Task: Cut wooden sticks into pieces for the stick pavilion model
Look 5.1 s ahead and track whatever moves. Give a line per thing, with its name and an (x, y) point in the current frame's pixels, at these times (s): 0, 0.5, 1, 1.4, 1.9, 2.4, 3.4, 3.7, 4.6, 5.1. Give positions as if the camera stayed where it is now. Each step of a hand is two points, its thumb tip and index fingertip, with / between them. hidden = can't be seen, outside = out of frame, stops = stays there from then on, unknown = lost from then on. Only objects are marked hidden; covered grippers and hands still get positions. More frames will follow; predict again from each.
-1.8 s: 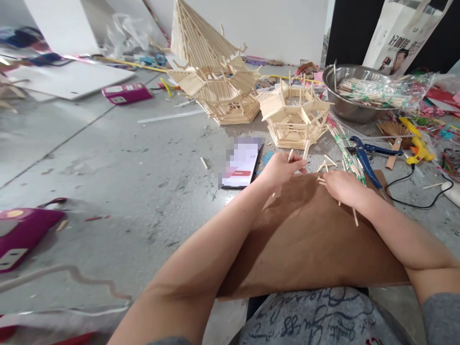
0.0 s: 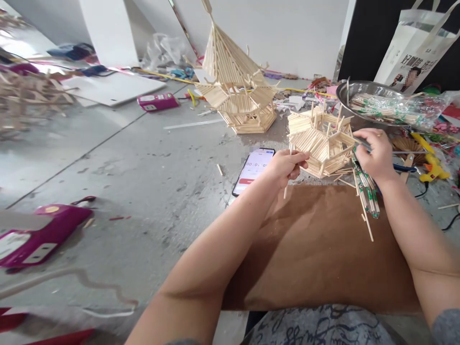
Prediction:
right hand: (357, 149)/(348, 138) (316, 142)/(312, 141) (311, 157)/(305, 149) (313, 161)/(306, 147) (318, 160)/(312, 145) (314, 163)/(307, 146) (316, 160)/(310, 146) (318, 162)/(315, 147) (316, 161)/(312, 145) (316, 161)/(312, 142)

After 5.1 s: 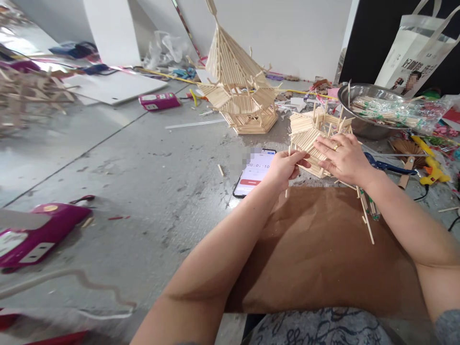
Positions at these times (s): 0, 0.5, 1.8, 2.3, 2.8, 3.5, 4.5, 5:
short wooden stick: hidden hidden hidden (310, 146) (309, 138) (334, 200) stops
thin wooden stick: (289, 168) (289, 167) (288, 168) (287, 168) (286, 165) (321, 190) (310, 168) (289, 166)
pale wooden stick: hidden hidden hidden hidden hidden (339, 181) (332, 160) (318, 153)
left hand: (305, 151)/(308, 158) (309, 154)/(308, 160) (307, 153)/(307, 159) (305, 152)/(306, 158) (307, 149)/(304, 157) (323, 201)/(321, 203) (328, 172)/(324, 184) (308, 152)/(308, 160)
right hand: (318, 163)/(314, 144) (318, 163)/(315, 147) (319, 156)/(316, 142) (319, 156)/(316, 141) (335, 149)/(327, 138) (347, 183)/(349, 185) (340, 158)/(340, 163) (332, 156)/(328, 155)

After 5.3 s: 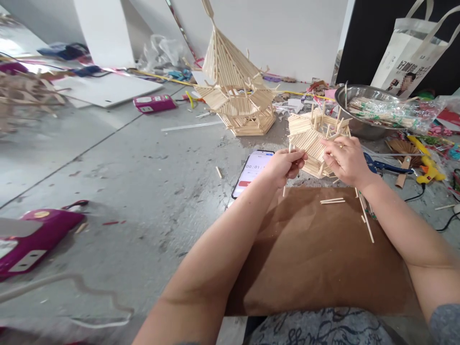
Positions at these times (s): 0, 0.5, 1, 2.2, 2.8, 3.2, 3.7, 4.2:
short wooden stick: (332, 200) (332, 200) (332, 200) (328, 201) (331, 187) hidden hidden hidden
thin wooden stick: (287, 169) (289, 169) (287, 170) (309, 183) (326, 215) stops
pale wooden stick: (313, 151) (310, 150) (311, 152) hidden (314, 193) (314, 184) (312, 168) (315, 156)
left hand: (305, 152)/(305, 159) (306, 150)/(305, 159) (305, 155)/(305, 158) (313, 199)/(309, 202) (317, 207)/(317, 208) (319, 195)/(314, 196) (314, 185)/(319, 183) (303, 157)/(307, 163)
right hand: (324, 155)/(321, 152) (313, 155)/(311, 148) (315, 153)/(312, 149) (341, 200)/(335, 199) (345, 189)/(345, 194) unknown

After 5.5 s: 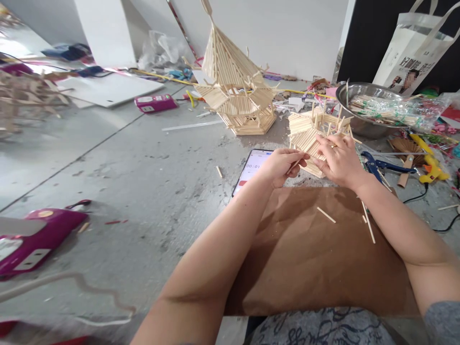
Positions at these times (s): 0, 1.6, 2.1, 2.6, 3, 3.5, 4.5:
blue ratchet cutter: (374, 166) (374, 166) (378, 160) (396, 146) (425, 125) (426, 131) (370, 158)
pale wooden stick: (313, 153) (312, 143) (317, 143) (325, 141) (324, 142) (312, 135) (332, 143)
left hand: (306, 156)/(307, 160) (308, 150)/(307, 155) (312, 152)/(312, 156) (317, 155)/(316, 159) (317, 156)/(317, 161) (310, 152)/(311, 157) (326, 165)/(322, 171)
right hand: (313, 160)/(315, 148) (371, 179)/(382, 179) (375, 167)/(378, 162) unknown

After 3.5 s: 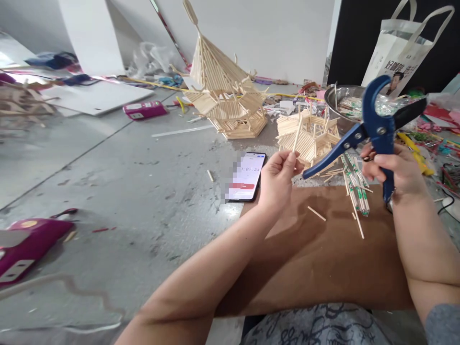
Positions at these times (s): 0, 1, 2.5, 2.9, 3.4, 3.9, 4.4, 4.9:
blue ratchet cutter: (375, 129) (347, 156) (327, 171) (326, 171) (320, 169) stops
pale wooden stick: (297, 137) (314, 143) (324, 154) stops
left hand: (295, 153)/(298, 158) (309, 165)/(307, 171) (316, 173)/(309, 180) (317, 171)/(307, 175) (309, 165)/(304, 175) (311, 167)/(309, 177) (311, 168)/(309, 177) (314, 166)/(312, 174)
right hand: (374, 156)/(366, 154) (348, 173)/(341, 148) (336, 184)/(328, 171) (336, 185)/(333, 179) (329, 185)/(327, 173) stops

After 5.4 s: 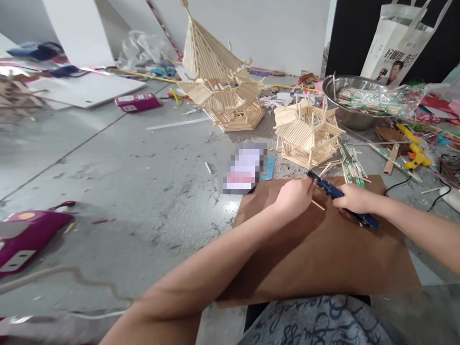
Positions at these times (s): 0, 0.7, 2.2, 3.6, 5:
blue ratchet cutter: (336, 196) (331, 196) (354, 147) stops
pale wooden stick: (323, 172) (322, 175) (322, 171) (292, 140) (294, 145)
left hand: (315, 182)/(311, 193) (308, 190)/(306, 194) (314, 176)/(316, 177) (293, 142)/(288, 151) (292, 144)/(293, 148)
right hand: (336, 204)/(339, 206) (330, 207)/(337, 212) (341, 163)/(342, 164) (298, 155)/(292, 140) (297, 153)/(292, 136)

